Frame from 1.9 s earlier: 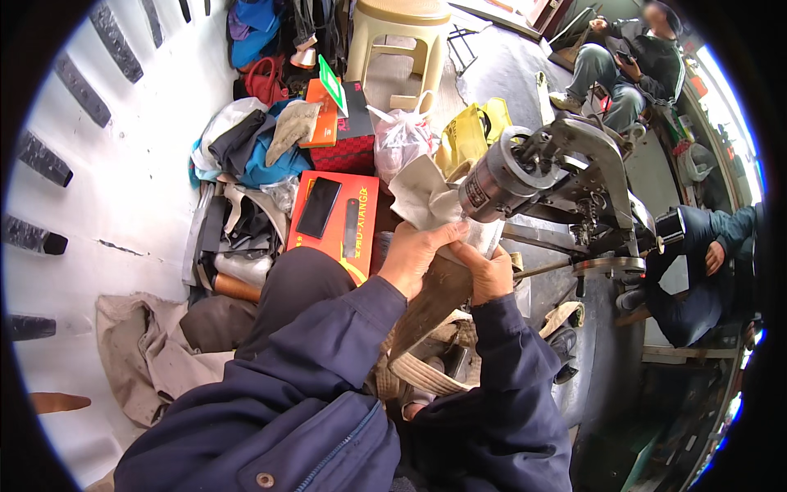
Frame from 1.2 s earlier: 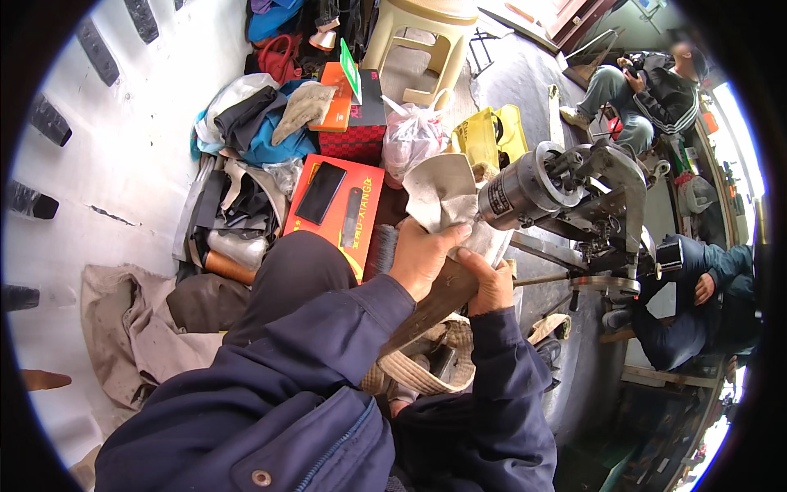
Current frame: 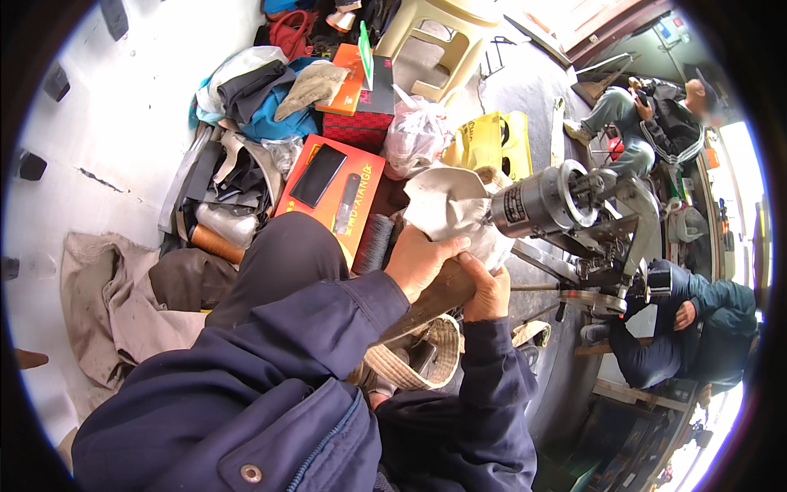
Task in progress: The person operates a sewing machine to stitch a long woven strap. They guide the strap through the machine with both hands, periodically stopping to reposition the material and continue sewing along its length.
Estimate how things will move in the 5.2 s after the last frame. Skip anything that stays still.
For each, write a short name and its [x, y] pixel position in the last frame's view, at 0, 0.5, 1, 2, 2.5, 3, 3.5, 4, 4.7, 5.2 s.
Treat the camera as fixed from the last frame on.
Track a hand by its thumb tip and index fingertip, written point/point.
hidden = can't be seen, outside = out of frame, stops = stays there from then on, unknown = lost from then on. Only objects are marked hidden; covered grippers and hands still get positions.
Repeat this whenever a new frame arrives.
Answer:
left hand: [467, 240]/[464, 222] [454, 240]/[452, 228] [456, 247]/[455, 231] [451, 245]/[449, 223] [455, 244]/[452, 222] [455, 243]/[450, 217] [455, 240]/[449, 214] [459, 236]/[454, 210] stops
right hand: [464, 258]/[469, 240] [459, 259]/[463, 245] [462, 267]/[463, 255] [606, 311]/[606, 310] [544, 308]/[544, 308] [604, 314]/[605, 318] [568, 300]/[569, 302] [547, 304]/[545, 307] [546, 305]/[545, 306] [593, 313]/[594, 319]

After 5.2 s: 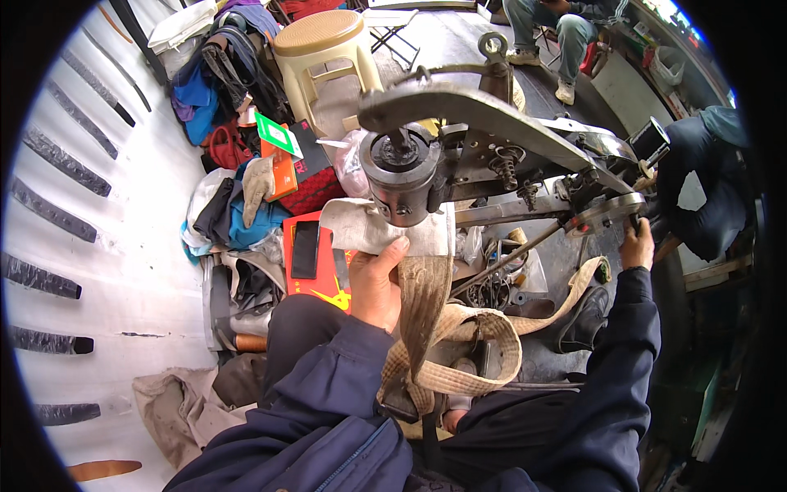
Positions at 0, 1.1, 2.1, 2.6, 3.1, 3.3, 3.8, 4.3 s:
long beige woven strap: [424, 298] [424, 295] [451, 288] [436, 305] [430, 306] [429, 302] [428, 300] [425, 295]
off-white canvas patch: [385, 230] [386, 228] [420, 215] [403, 199] [400, 211] [390, 212] [388, 212] [384, 209]
left hand: [404, 242]/[392, 218] [405, 238]/[389, 215] [418, 228]/[416, 220] [368, 189]/[370, 190] [412, 256]/[419, 255] [415, 247]/[420, 244] [414, 236]/[414, 224] [403, 237]/[410, 235]
right hand: [628, 222]/[633, 227] [575, 235]/[576, 242] [502, 243]/[491, 240] [450, 241]/[447, 226] [436, 246]/[435, 229] [431, 247]/[429, 233] [441, 262]/[443, 243] [579, 246]/[596, 238]

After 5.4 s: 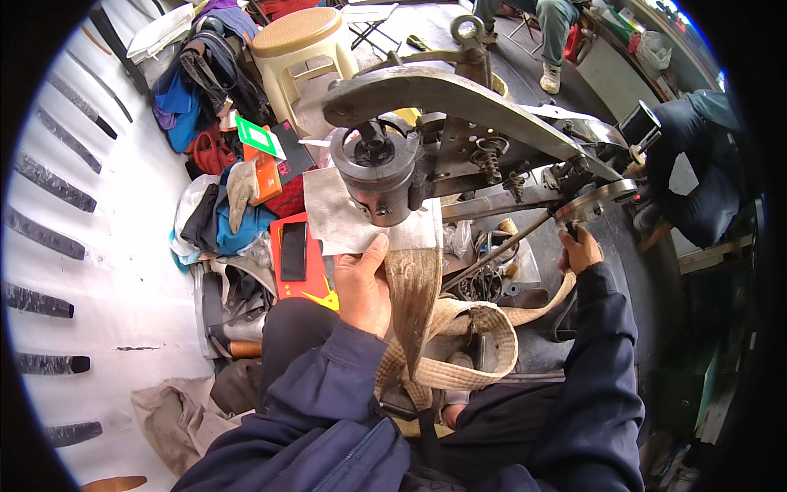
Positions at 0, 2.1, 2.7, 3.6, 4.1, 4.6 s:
right hand: [562, 235]/[562, 236] [590, 221]/[598, 218] [615, 212]/[622, 211] [628, 205]/[633, 203] [628, 203]/[631, 212] [572, 223]/[575, 225]

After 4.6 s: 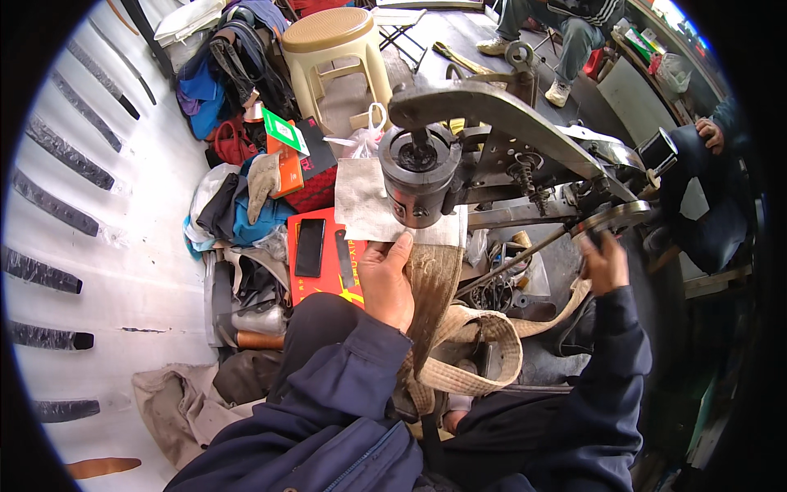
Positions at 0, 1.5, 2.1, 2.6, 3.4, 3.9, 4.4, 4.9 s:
left hand: [405, 235]/[402, 222] [425, 249]/[430, 245] [421, 247]/[416, 230] [419, 247]/[412, 231] [417, 248]/[411, 234] [420, 243]/[413, 225] stops
right hand: [586, 240]/[588, 242] [637, 224]/[639, 232] [631, 222]/[631, 230] [640, 221]/[639, 228] [625, 223]/[624, 233] [619, 230]/[622, 234] [631, 218]/[630, 232] [569, 252]/[571, 260]

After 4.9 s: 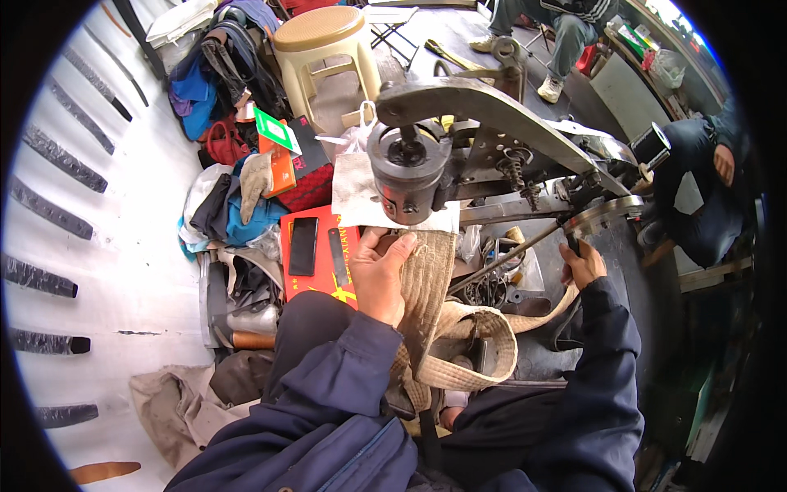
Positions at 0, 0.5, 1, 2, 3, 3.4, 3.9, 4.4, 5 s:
left hand: [410, 238]/[401, 219] [410, 234]/[402, 216] [410, 234]/[402, 216] [411, 231]/[402, 209] [424, 252]/[426, 256] [431, 262]/[426, 256] [429, 253]/[435, 259] [420, 248]/[425, 251] [412, 238]/[413, 235]
right hand: [563, 248]/[565, 255] [626, 223]/[628, 228] [581, 232]/[584, 240] [631, 212]/[633, 217] [632, 216]/[633, 222] [634, 213]/[636, 223] [637, 215]/[637, 225] [578, 237]/[579, 246] [634, 210]/[636, 224]

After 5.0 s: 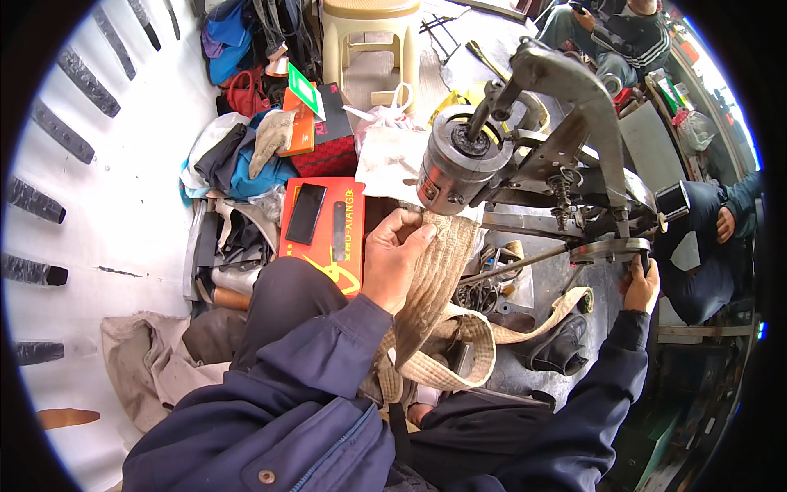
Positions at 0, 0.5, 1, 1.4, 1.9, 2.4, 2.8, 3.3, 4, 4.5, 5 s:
long beige woven strap: [438, 271] [440, 267] [449, 269] [454, 269] [454, 270] [454, 267] [455, 276] [454, 271] [449, 268] [440, 271] [439, 267]
off-white canvas patch: [398, 165] [403, 165] [414, 166] [417, 159] [414, 157] [416, 155] [417, 159] [409, 159] [409, 159] [398, 158] [395, 156]
sewing machine hand-crank wheel: [610, 250] [613, 251] [619, 253] [622, 252] [628, 252] [622, 252] [631, 250] [620, 253] [613, 252] stops
left hand: [430, 228]/[432, 225] [435, 231]/[430, 216] [443, 228]/[438, 217] [449, 228]/[442, 221] [447, 224]/[440, 218] [449, 224]/[442, 215] [454, 236]/[450, 241] [453, 237]/[445, 243] [450, 242]/[456, 238] [432, 229]/[430, 225] [429, 230]/[423, 219]
right hand: [638, 253]/[636, 266] [592, 268]/[591, 271] [645, 256]/[643, 265] [583, 270]/[581, 280] [618, 266]/[618, 269] [648, 256]/[647, 263] [613, 267]/[616, 273] [638, 254]/[637, 261] [630, 256]/[626, 268] [635, 257]/[634, 270] [582, 267]/[581, 277]

